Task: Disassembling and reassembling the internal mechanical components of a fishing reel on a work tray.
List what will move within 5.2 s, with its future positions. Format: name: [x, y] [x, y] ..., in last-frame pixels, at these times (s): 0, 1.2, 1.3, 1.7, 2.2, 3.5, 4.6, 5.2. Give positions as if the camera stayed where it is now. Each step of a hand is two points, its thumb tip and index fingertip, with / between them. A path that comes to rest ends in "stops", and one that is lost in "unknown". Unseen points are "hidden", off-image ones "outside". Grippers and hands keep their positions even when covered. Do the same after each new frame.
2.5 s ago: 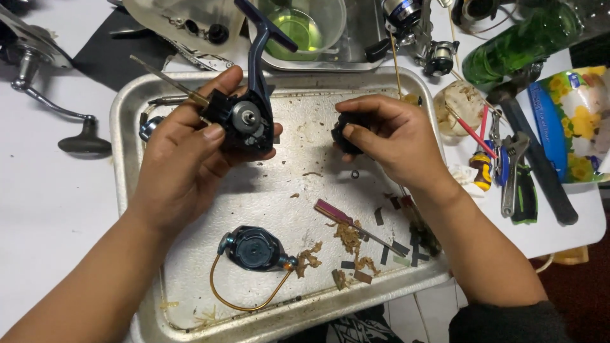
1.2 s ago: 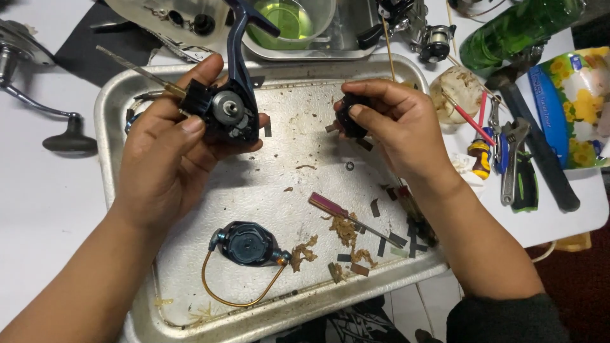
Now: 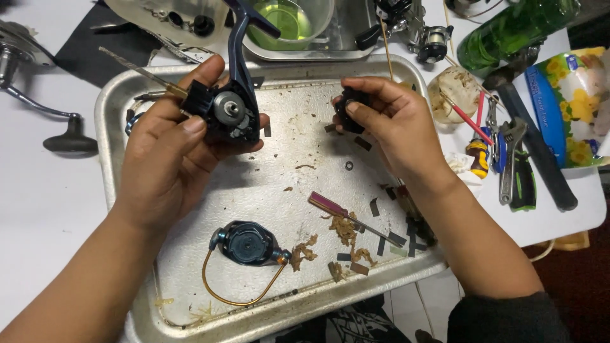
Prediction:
dark blue fishing reel body: [231, 103] [233, 102] [232, 102] [233, 101] [234, 99] [243, 108] [250, 117] [256, 120]
dark reel side cover: [352, 110] [343, 100] [342, 101] [346, 103] [350, 114] [287, 107] [267, 125] [264, 133]
left hand: [204, 124]/[219, 65] [206, 121]/[219, 66] [204, 121]/[217, 64] [207, 122]/[221, 68] [209, 122]/[220, 64] [244, 145]/[228, 63] [253, 155]/[247, 76] [250, 154]/[198, 48]
right hand: [349, 111]/[346, 84] [357, 103]/[349, 65] [357, 103]/[348, 65] [358, 118]/[350, 67] [359, 145]/[345, 78] [281, 146]/[281, 74] [259, 147]/[259, 99] [280, 144]/[272, 113]

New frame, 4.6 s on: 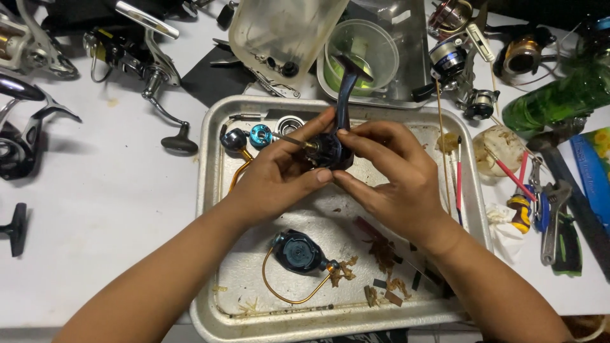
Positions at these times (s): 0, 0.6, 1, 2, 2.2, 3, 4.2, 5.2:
dark blue fishing reel body: [332, 145] [333, 148] [339, 149] [338, 147] [342, 151] [342, 156] [342, 147] [344, 154]
dark reel side cover: [345, 152] [337, 159] [341, 159] [338, 159] [341, 161] [346, 168] [344, 160] [346, 165]
left hand: [330, 174]/[333, 114] [329, 173]/[302, 90] [333, 172]/[309, 97] [334, 170]/[299, 92] [339, 176]/[298, 89] [344, 183]/[295, 88] [330, 163]/[312, 113] [337, 175]/[336, 140]
right hand: [333, 169]/[343, 132] [347, 170]/[343, 144] [351, 171]/[355, 146] [353, 167]/[357, 142] [355, 168]/[362, 149] [359, 177]/[367, 154] [360, 156]/[354, 137] [361, 158]/[354, 136]

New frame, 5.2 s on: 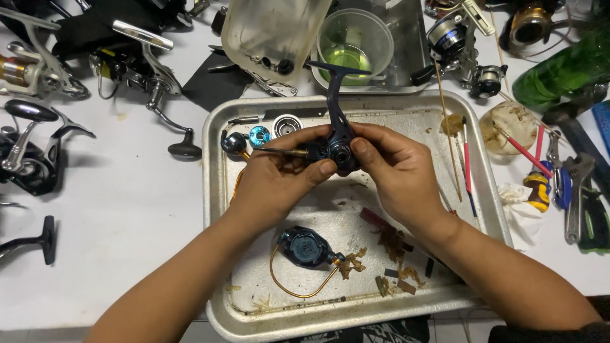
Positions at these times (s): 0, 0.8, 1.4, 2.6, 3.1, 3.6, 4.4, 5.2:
dark blue fishing reel body: [338, 145] [348, 141] [319, 156] [323, 150] [318, 151] [320, 153] [342, 128] [333, 137]
dark reel side cover: [341, 155] [350, 152] [329, 169] [331, 162] [326, 159] [325, 162] [344, 137] [336, 148]
left hand: [332, 166]/[330, 132] [295, 143]/[308, 101] [319, 165]/[336, 132] [327, 175]/[318, 174] [313, 148]/[331, 170] [327, 171]/[307, 186] [320, 175]/[321, 112] [331, 168]/[331, 130]
right hand: [356, 147]/[349, 126] [368, 154]/[355, 126] [349, 170]/[337, 145] [347, 166]/[343, 142] [348, 161]/[339, 133] [352, 175]/[348, 156] [358, 149]/[356, 127] [347, 155]/[341, 138]

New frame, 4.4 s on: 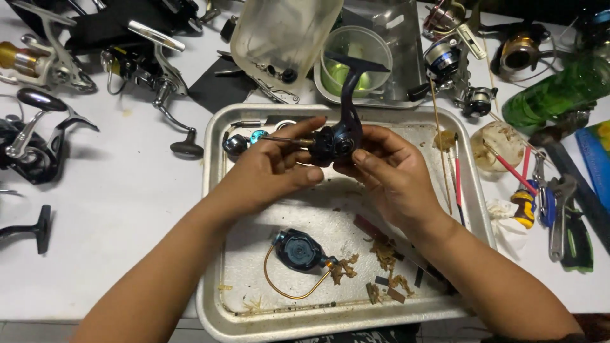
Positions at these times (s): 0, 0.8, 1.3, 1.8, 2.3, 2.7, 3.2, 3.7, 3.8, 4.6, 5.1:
dark blue fishing reel body: [343, 136] [334, 145] [282, 118] [223, 96] [206, 105] [218, 103] [231, 109] [228, 108] [227, 108] [229, 117] [203, 106]
dark reel side cover: [345, 145] [336, 156] [285, 127] [225, 107] [208, 114] [219, 111] [233, 116] [229, 115] [228, 115] [237, 120] [211, 110]
small round black cap: [289, 75] [289, 75] [289, 75] [289, 75] [289, 75] [289, 75] [289, 75] [288, 65] [288, 55] [291, 42] [284, 34]
left hand: [321, 179]/[324, 121] [331, 173]/[333, 138] [296, 139]/[287, 91] [225, 101]/[215, 62] [199, 106]/[198, 80] [193, 106]/[213, 85] [193, 106]/[228, 98] [190, 107]/[222, 98] [189, 105]/[223, 98] [246, 127]/[235, 95] [225, 112]/[197, 73]
right hand: [358, 157]/[356, 137] [346, 163]/[342, 147] [432, 122]/[423, 113] [416, 153]/[396, 133] [304, 50]/[297, 47] [283, 75]/[293, 72] [285, 64]/[289, 69] [283, 76]/[284, 67] [288, 57]/[282, 49] [294, 45]/[281, 34] [286, 36]/[274, 28]

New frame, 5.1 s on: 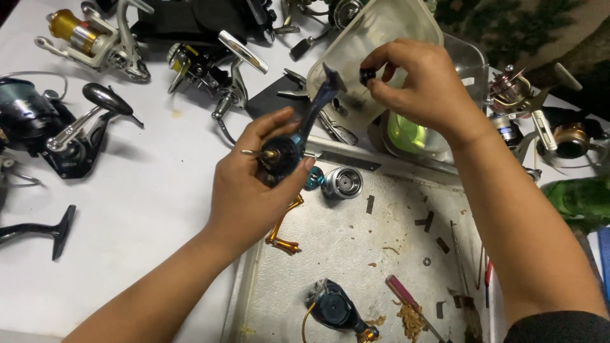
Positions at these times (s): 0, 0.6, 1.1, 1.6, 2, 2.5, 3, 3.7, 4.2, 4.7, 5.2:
small round black cap: [368, 75] [377, 72] [361, 89] [358, 92] [347, 110] stops
left hand: [311, 163]/[290, 113] [305, 158]/[288, 116] [305, 155]/[288, 109] [310, 159]/[296, 114] [311, 161]/[297, 116] [313, 163]/[298, 116] [316, 164]/[302, 120] [312, 159]/[295, 115] stops
right hand: [374, 82]/[365, 71] [391, 76]/[377, 61] [362, 98]/[359, 83] [366, 101]/[367, 89] [355, 110]/[357, 89] [339, 107]/[346, 101] [356, 97]/[358, 92] [356, 97]/[348, 96] [364, 104]/[347, 98] [363, 100]/[346, 98] [349, 93]/[349, 93]

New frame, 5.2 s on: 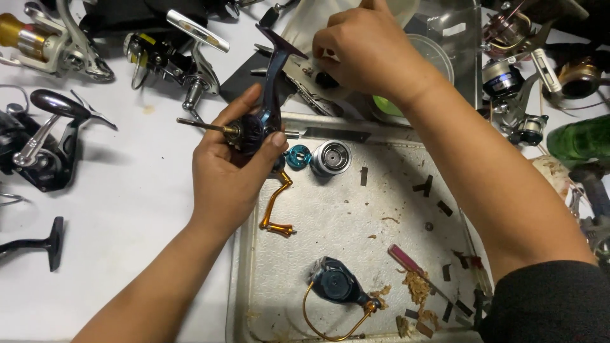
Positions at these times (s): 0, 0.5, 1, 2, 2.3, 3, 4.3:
dark blue fishing reel body: [260, 126] [264, 126] [260, 123] [271, 126] [273, 129] [279, 131] [311, 156]
dark reel side cover: [270, 131] [273, 131] [267, 130] [275, 135] [277, 138] [281, 140] [312, 167]
left hand: [282, 136]/[258, 90] [284, 136]/[263, 92] [272, 128]/[257, 94] [274, 141]/[267, 100] [277, 143]/[273, 101] [279, 147]/[278, 104] [318, 184]/[313, 119]
right hand: [327, 60]/[327, 60] [312, 70]/[320, 69] [307, 66]/[319, 71] [327, 50]/[342, 56] [331, 44]/[338, 53] [338, 52]/[340, 61] [348, 160]/[348, 148]

